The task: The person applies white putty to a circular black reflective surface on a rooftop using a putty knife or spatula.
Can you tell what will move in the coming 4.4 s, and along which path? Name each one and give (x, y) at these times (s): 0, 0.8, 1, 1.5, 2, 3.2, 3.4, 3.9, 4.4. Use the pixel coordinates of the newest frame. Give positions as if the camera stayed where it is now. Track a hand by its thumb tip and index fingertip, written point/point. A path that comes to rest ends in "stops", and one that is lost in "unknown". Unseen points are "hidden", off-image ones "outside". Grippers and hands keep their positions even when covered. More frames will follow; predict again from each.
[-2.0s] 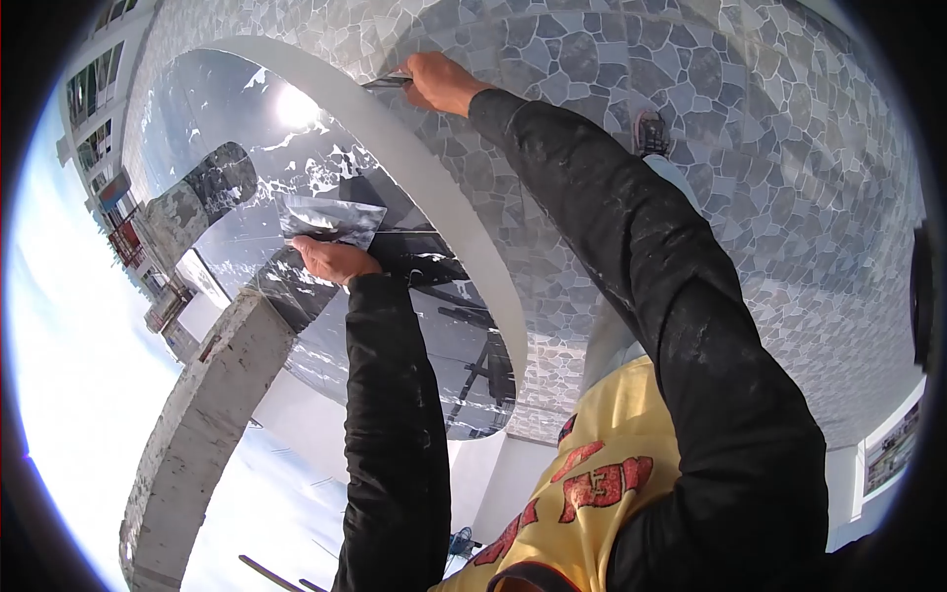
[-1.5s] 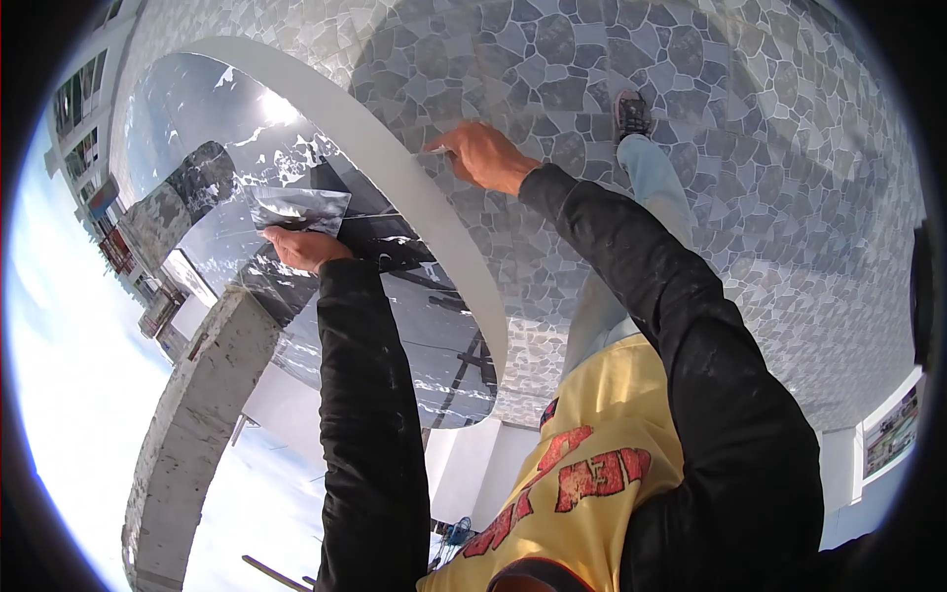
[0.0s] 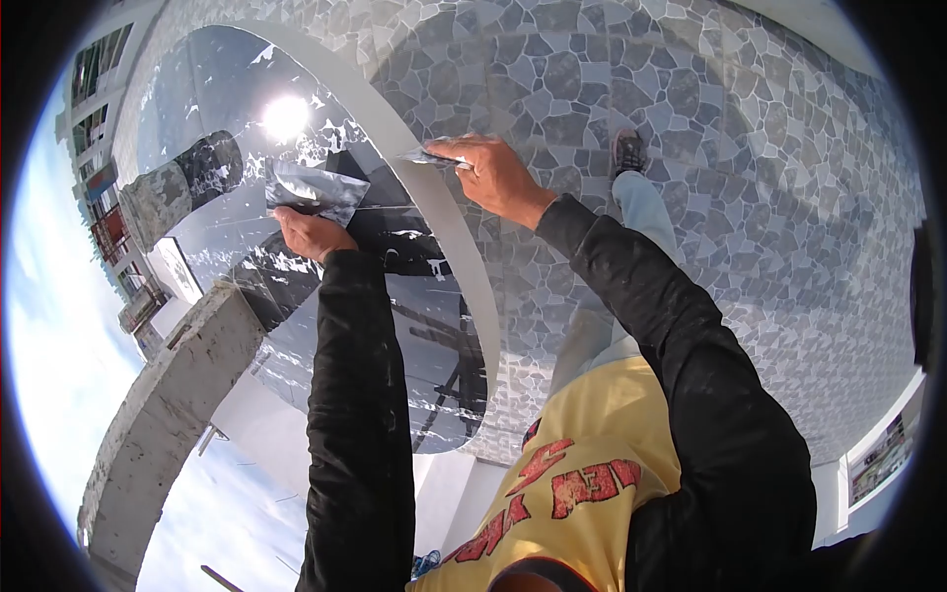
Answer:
wide steel putty blade loaded with white putty: (317, 191) (317, 192) (315, 192) (317, 192) (316, 194) (532, 557) (518, 582) outside outside
steel putty scraper with white grip: (434, 155) (430, 174) (446, 144) (426, 170) (383, 114) (567, 578) (592, 564) (659, 579) outside
left hand: (275, 210)/(285, 200) (276, 210)/(285, 203) (274, 212)/(282, 205) (274, 212)/(293, 202) (275, 210)/(287, 203) (485, 560)/(506, 545) (477, 582)/(485, 573) outside outside
right hand: (455, 165)/(425, 148) (458, 191)/(422, 163) (462, 154)/(436, 134) (456, 185)/(420, 168) (410, 120)/(380, 103) (617, 559)/outside (650, 543)/(556, 581) (678, 572)/outside outside

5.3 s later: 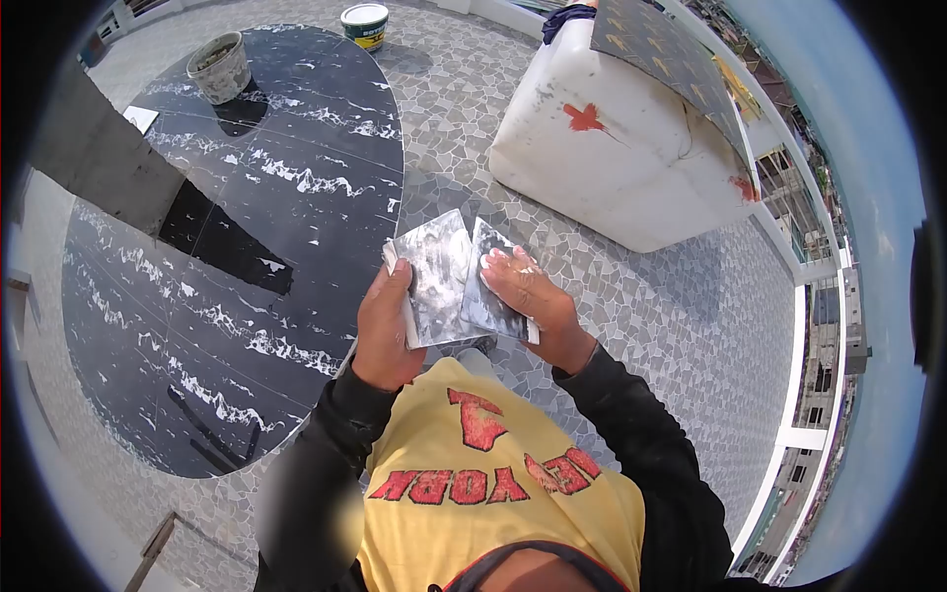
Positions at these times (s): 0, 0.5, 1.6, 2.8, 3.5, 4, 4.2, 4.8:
wide steel putty blade loaded with white putty: (435, 278) (453, 276) (362, 165) (362, 164) (363, 166) (360, 169) (365, 167) (367, 164)
steel putty scraper with white grip: (499, 283) (537, 274) (423, 153) (410, 186) (413, 137) (420, 168) (418, 142) (419, 136)
left hand: (407, 261)/(435, 242) (431, 243)/(452, 239) (354, 145)/(351, 164) (355, 147)/(351, 161) (354, 146)/(351, 165) (350, 149)/(347, 165) (356, 145)/(352, 164) (357, 144)/(354, 162)
right hand: (504, 314)/(485, 275) (550, 290)/(523, 274) (429, 162)/(424, 159) (415, 205)/(416, 178) (417, 149)/(413, 136) (424, 181)/(419, 164) (421, 154)/(415, 143) (421, 145)/(419, 128)

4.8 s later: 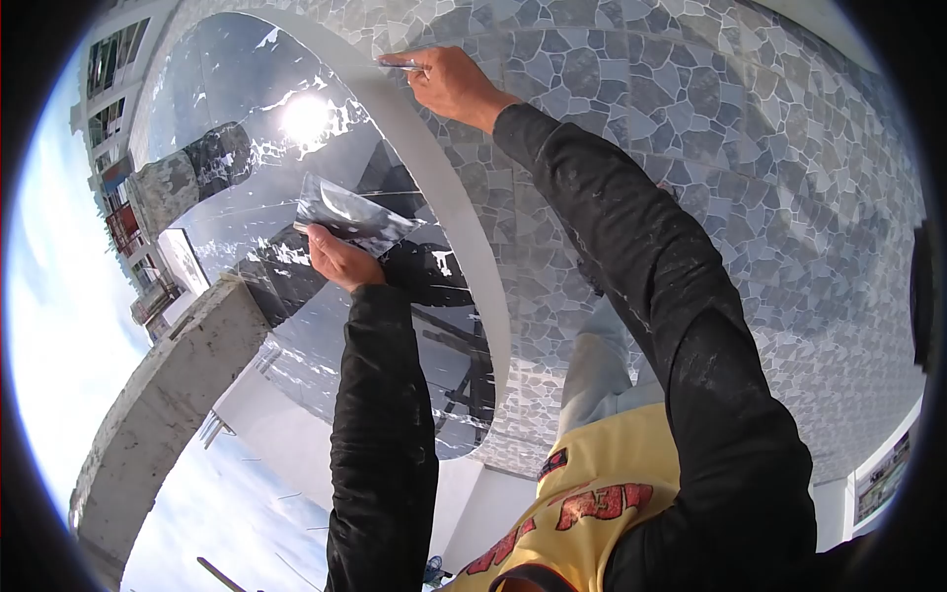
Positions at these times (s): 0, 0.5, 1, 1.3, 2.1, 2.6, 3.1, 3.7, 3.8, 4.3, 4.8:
steel putty scraper with white grip: (394, 67) (406, 75) (391, 99) (430, 154) (371, 76) (420, 122) (357, 96) (368, 85) (388, 92) (369, 55) (392, 106)
right hand: (413, 77)/(379, 55) (432, 88)/(398, 74) (430, 108)/(386, 92) (471, 166)/(420, 139) (394, 85)/(366, 73) (434, 129)/(405, 112) (374, 98)/(345, 80) (388, 88)/(358, 74) (404, 91)/(370, 78) (387, 63)/(363, 53) (421, 116)/(382, 94)

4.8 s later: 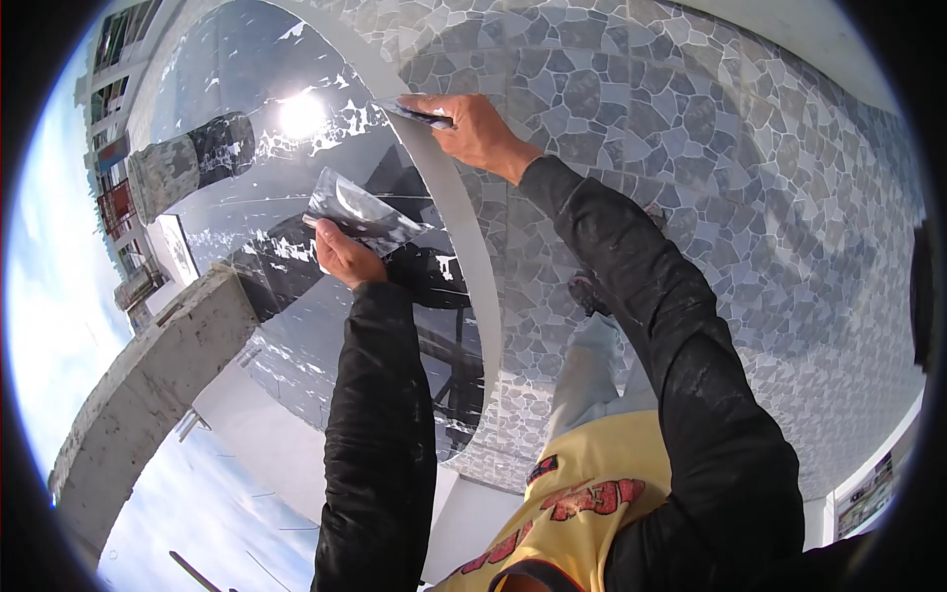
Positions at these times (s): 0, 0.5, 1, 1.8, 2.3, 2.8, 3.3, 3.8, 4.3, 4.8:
steel putty scraper with white grip: (413, 112) (471, 208) (410, 97) (467, 227) (480, 141) (430, 132) (459, 229) (504, 306) (463, 144) (590, 229)
left hand: (317, 223)/(342, 226) (317, 221)/(343, 224) (317, 222)/(345, 227) (317, 223)/(341, 214) (319, 221)/(345, 223) (319, 223)/(344, 220) (320, 224)/(347, 220) (319, 221)/(338, 208) stops
right hand: (439, 125)/(404, 100) (495, 222)/(461, 197) (430, 111)/(403, 91) (496, 249)/(459, 216) (487, 155)/(478, 138) (440, 140)/(420, 120) (489, 246)/(457, 215) (528, 309)/(507, 282) (484, 163)/(475, 148) (606, 242)/(598, 231)

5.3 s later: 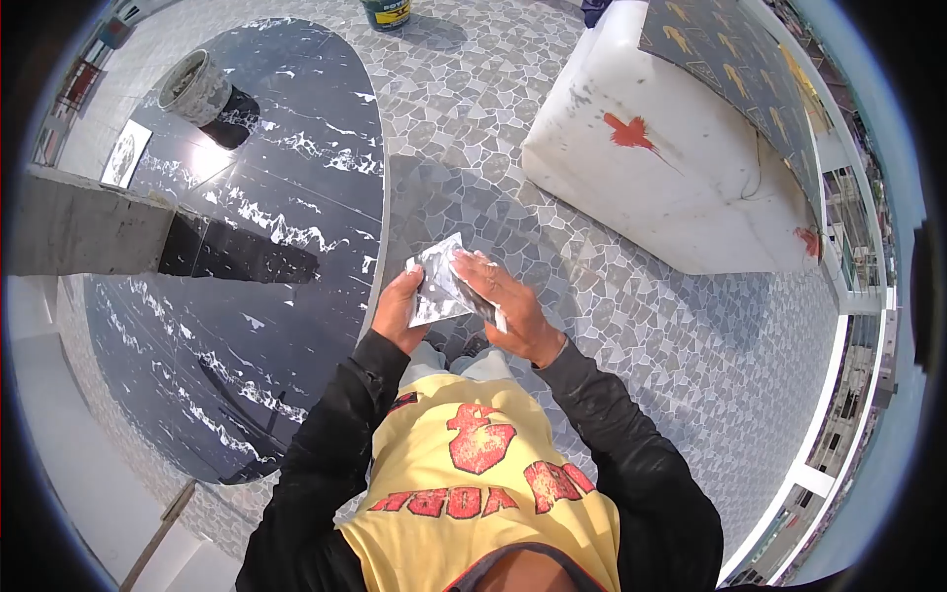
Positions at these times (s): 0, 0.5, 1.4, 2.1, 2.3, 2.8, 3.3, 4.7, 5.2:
wide steel putty blade loaded with white putty: (441, 281) (339, 249) (321, 183) (318, 199) (313, 221) (340, 248) (388, 206) (390, 349) (356, 320)
steel putty scraper with white grip: (478, 290) (416, 213) (410, 144) (420, 132) (481, 95) (765, 138) (659, 122) (400, 141) (419, 195)
left hand: (418, 265)/(435, 261) (306, 241)/(326, 226) (295, 181)/(306, 167) (288, 199)/(301, 184) (284, 220)/(298, 203) (309, 246)/(328, 230) (356, 202)/(371, 187) (363, 357)/(369, 338) (331, 326)/(339, 307)
right hand: (481, 301)/(457, 267) (437, 228)/(411, 195) (416, 145)/(421, 149) (427, 128)/(425, 131) (492, 89)/(488, 92) (758, 148)/(763, 144) (652, 126)/(650, 121) (404, 150)/(398, 137) (431, 214)/(420, 191)

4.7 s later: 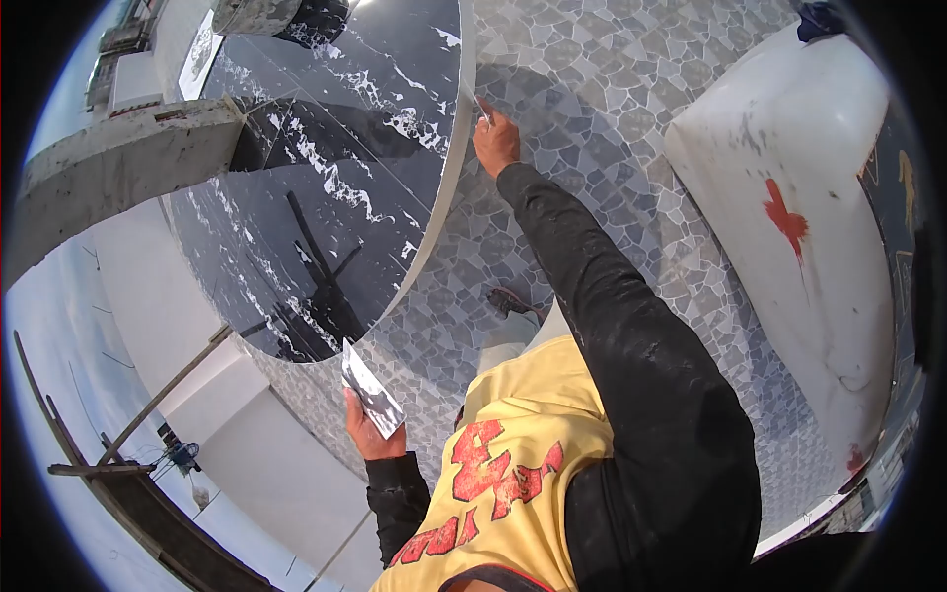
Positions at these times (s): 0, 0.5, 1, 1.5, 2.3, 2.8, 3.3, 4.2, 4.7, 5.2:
wide steel putty blade loaded with white putty: (371, 389) (354, 350) (274, 327) (288, 347) (318, 402) (324, 429) (316, 443) (311, 433) (338, 457) (418, 519)
steel putty scraper with white grip: (482, 111) (464, 221) (467, 296) (486, 38) (476, 91) (459, 171) (480, 163) (382, 322) (628, 358) (475, 533)
left hand: (346, 393)/(358, 373) (332, 349)/(343, 333) (252, 323)/(260, 304) (273, 360)/(275, 341) (305, 414)/(305, 398) (317, 439)/(316, 426) (308, 451)/(308, 439) (300, 442)/(299, 429) (326, 465)/(326, 452) (408, 525)/(410, 517)
right hand: (483, 126)/(481, 104) (472, 247)/(466, 216) (467, 310)/(473, 307) (491, 45)/(499, 46) (482, 98)/(489, 99) (463, 181)/(469, 179) (479, 176)/(488, 171) (391, 325)/(397, 324) (626, 362)/(637, 355) (486, 538)/(482, 531)

